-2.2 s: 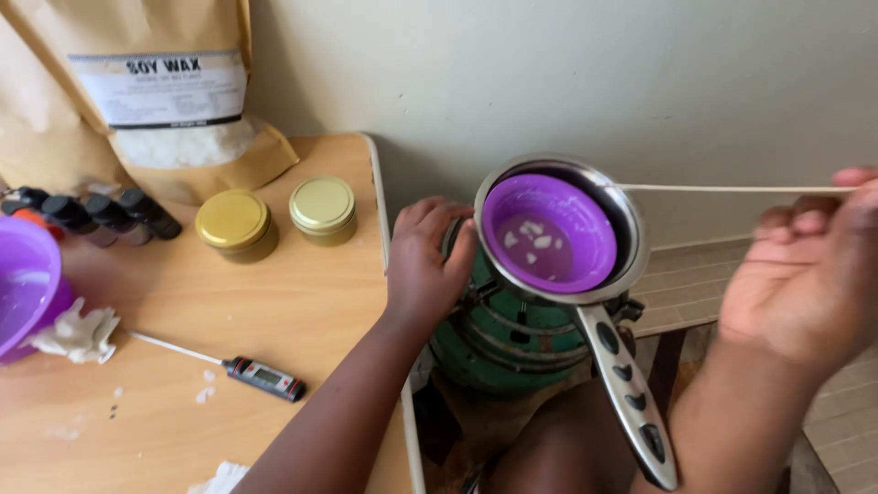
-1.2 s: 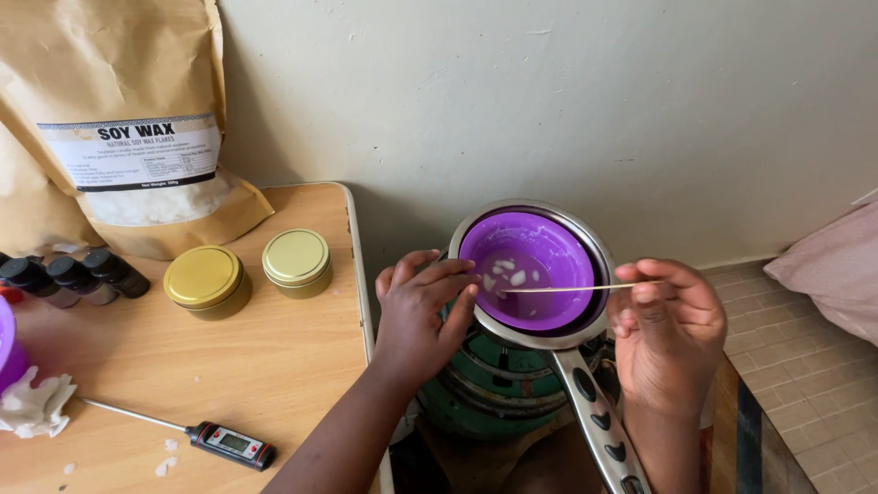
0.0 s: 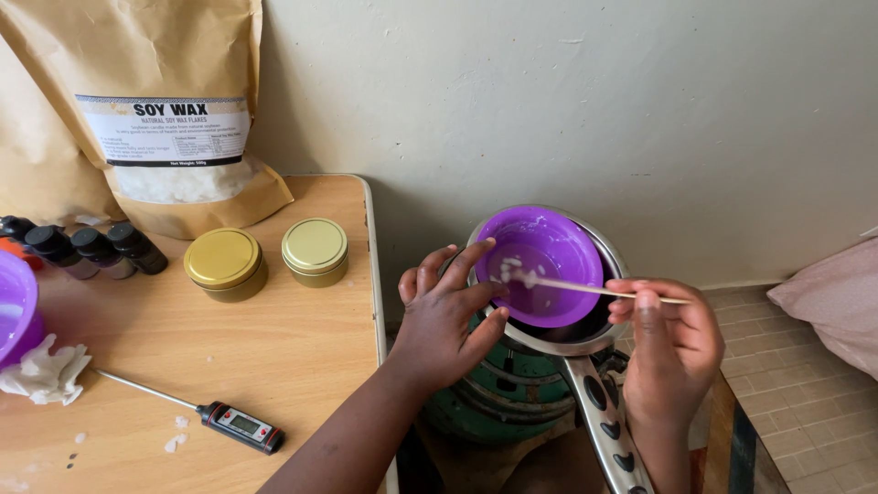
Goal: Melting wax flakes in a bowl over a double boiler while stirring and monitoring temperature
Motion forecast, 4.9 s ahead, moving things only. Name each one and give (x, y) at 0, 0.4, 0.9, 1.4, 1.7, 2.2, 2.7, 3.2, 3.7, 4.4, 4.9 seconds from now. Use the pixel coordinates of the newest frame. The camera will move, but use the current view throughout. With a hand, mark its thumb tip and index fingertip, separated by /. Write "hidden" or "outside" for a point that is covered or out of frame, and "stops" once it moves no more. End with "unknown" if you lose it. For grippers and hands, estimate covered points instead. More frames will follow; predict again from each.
wooden stirring stick: (604, 291) (598, 297) (593, 301) (614, 305) (617, 312) (630, 322) (597, 300) (596, 314) (607, 321) (702, 311) (691, 291)
small purple bowl: (539, 266) (539, 271) (542, 275) (546, 281) (546, 282) (544, 284) (540, 274) (542, 277) (546, 279) (559, 284) (564, 287)
left hand: (505, 313)/(501, 308) (503, 313)/(499, 309) (494, 300)/(495, 285) (497, 301)/(498, 298) (499, 303)/(501, 300) (492, 300)/(496, 299) (496, 303)/(502, 300) (496, 305)/(502, 305) (498, 305)/(503, 303) (492, 299)/(496, 268) (490, 297)/(493, 269)
right hand: (648, 296)/(643, 289) (654, 293)/(644, 293) (643, 304)/(635, 299) (662, 312)/(655, 309) (679, 322)/(670, 317) (698, 328)/(686, 323) (641, 318)/(636, 309) (655, 322)/(645, 317) (666, 329)/(657, 325) (779, 334)/(772, 335) (729, 295)/(739, 299)

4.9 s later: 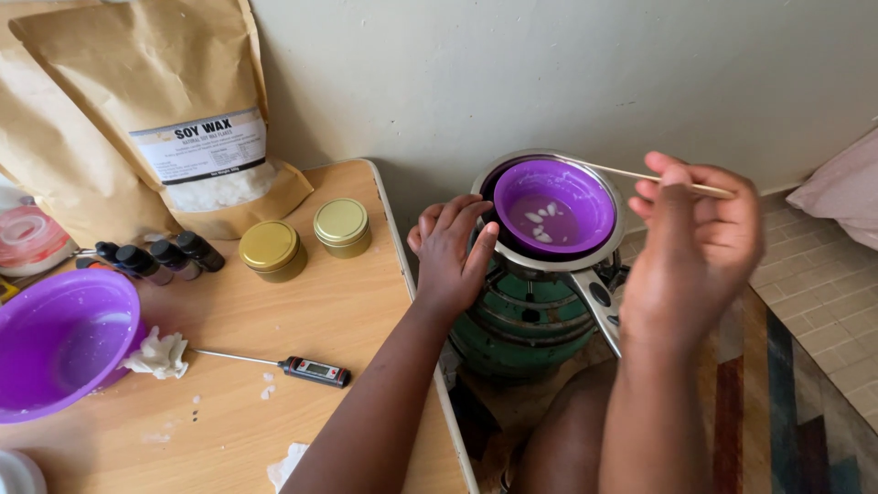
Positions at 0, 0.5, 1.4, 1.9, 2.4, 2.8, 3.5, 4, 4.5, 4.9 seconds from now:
wooden stirring stick: (642, 176) (580, 205) (577, 217) (560, 217) (553, 217) (572, 227) (555, 232) (565, 236) (567, 226) (554, 225)
small purple bowl: (554, 206) (540, 200) (530, 199) (523, 202) stops
left hand: (493, 225)/(494, 206) (509, 235)/(510, 213) (498, 230)/(495, 206) (491, 226)/(497, 223) (489, 225)/(499, 230) stops
right hand: (669, 171)/(678, 172) (600, 214)/(606, 212) (605, 214)/(600, 214) (590, 215)/(582, 214) (587, 217)/(579, 216) (590, 221)/(589, 223) (581, 229)/(578, 229) (593, 230)/(589, 231) (587, 226)/(586, 224) (576, 224)/(576, 221)

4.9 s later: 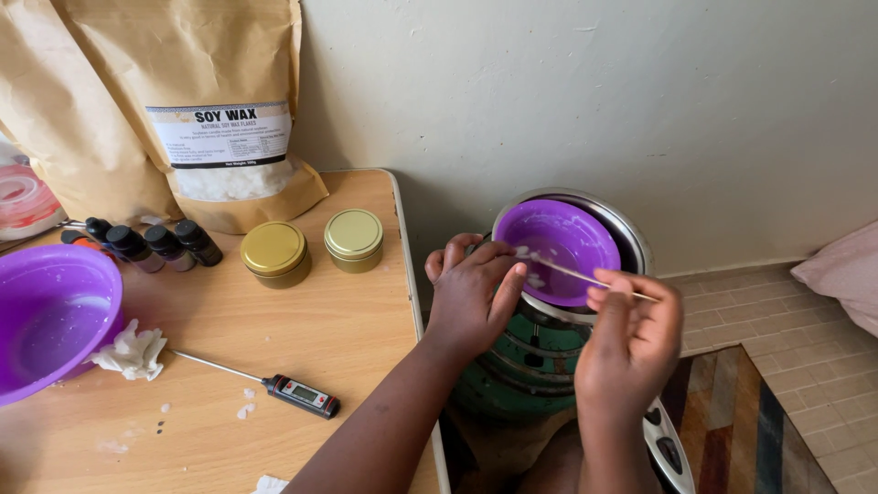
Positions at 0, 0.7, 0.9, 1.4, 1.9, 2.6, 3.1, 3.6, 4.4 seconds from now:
wooden stirring stick: (593, 280) (611, 261) (607, 260) (600, 258) (596, 258) (588, 264) (586, 265) (590, 264) (581, 266)
right hand: (618, 283)/(618, 281) (640, 280)/(638, 271) (635, 278)/(635, 271) (626, 276)/(625, 269) (622, 278)/(621, 272) (610, 285)/(610, 274) (608, 284)/(608, 273) (613, 283)/(613, 276) (603, 284)/(603, 275)

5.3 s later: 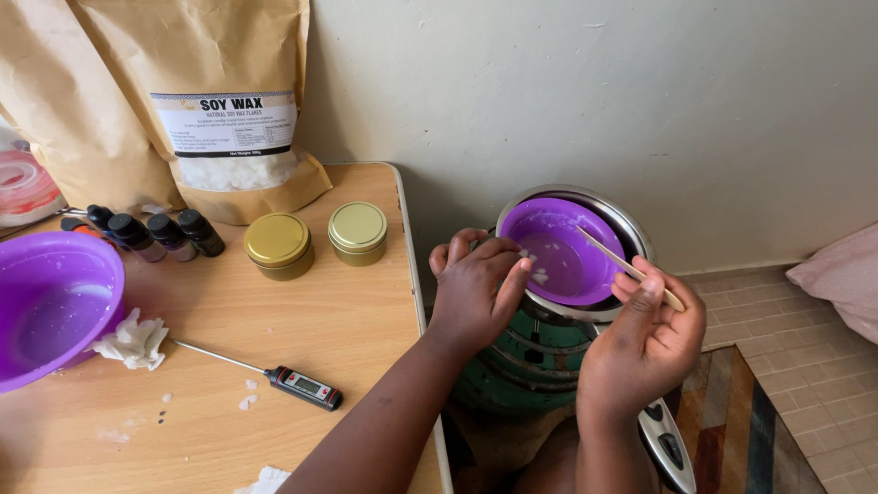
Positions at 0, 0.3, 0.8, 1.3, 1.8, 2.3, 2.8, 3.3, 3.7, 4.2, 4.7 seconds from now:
wooden stirring stick: (627, 266) (623, 262) (615, 255) (588, 254) (632, 273) (619, 259) (599, 253) (629, 259) (619, 249) (596, 248) (620, 253)
right hand: (658, 282)/(655, 275) (658, 281)/(648, 266) (658, 280)/(642, 255) (640, 276)/(623, 252) (670, 289)/(674, 262) (659, 279)/(657, 250) (653, 273)/(643, 247) (670, 282)/(667, 255) (663, 273)/(655, 246) (648, 274)/(642, 243) (663, 276)/(660, 248)

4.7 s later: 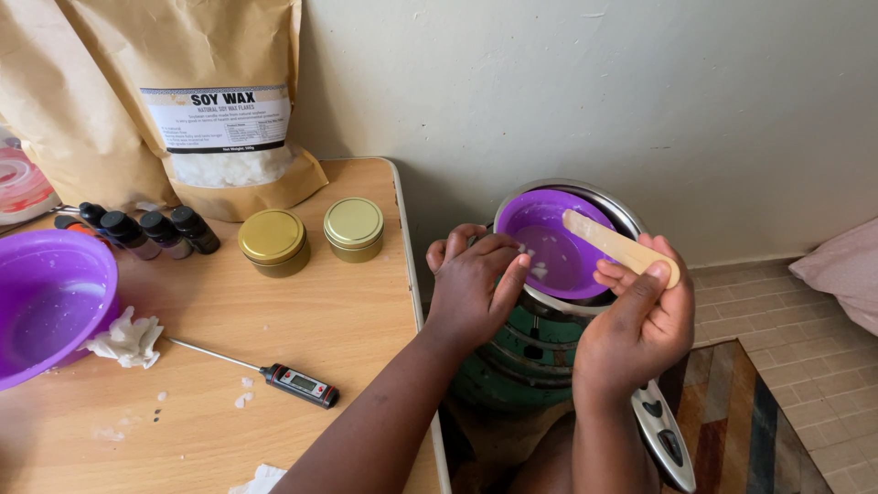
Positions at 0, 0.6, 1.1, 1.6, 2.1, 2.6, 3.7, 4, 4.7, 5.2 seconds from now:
wooden stirring stick: (619, 247) (590, 241) (615, 249) (591, 258) (583, 265) (577, 265) (631, 282) (738, 285) (720, 280) (654, 263)
small purple bowl: (557, 244) (554, 240) (557, 244) (558, 244) (560, 244) (553, 236) (576, 250) (577, 244) (588, 235) (580, 234)
left hand: (527, 255)/(522, 271) (525, 254)/(524, 269) (526, 255)/(522, 271) (527, 255)/(524, 271) (522, 259)/(526, 259) (521, 258)/(519, 263) (525, 261)/(527, 245) (526, 262)/(526, 242) (527, 251)/(519, 222) (522, 248)/(515, 223)
right hand: (662, 270)/(660, 241) (641, 262)/(631, 231) (658, 269)/(654, 240) (638, 265)/(631, 248) (626, 275)/(623, 247) (614, 274)/(621, 245) (679, 300)/(689, 285) (828, 365)/(811, 341) (841, 336)/(802, 318) (719, 292)/(705, 260)

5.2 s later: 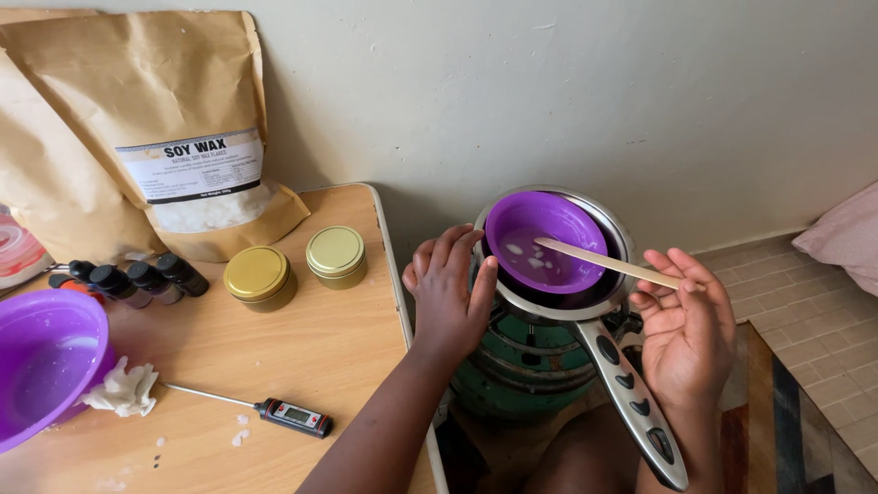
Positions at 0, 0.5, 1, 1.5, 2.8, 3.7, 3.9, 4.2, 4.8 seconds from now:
wooden stirring stick: (617, 265) (624, 281) (609, 283) (605, 284) (574, 292) stops
left hand: (491, 262)/(485, 237) (491, 261)/(485, 240) (490, 261)/(483, 239) (488, 261)/(484, 239) (443, 251)/(441, 222) (433, 248)/(433, 225) (433, 246)/(433, 225) (433, 246)/(432, 225) (426, 246)/(424, 229)
right hand: (689, 285)/(674, 255) (712, 310)/(698, 268) (698, 310)/(685, 267) (684, 307)/(688, 272) (577, 392)/(564, 377) (509, 375)/(508, 363) (504, 369)/(503, 357) (499, 363)/(496, 351) (506, 361)/(491, 352)

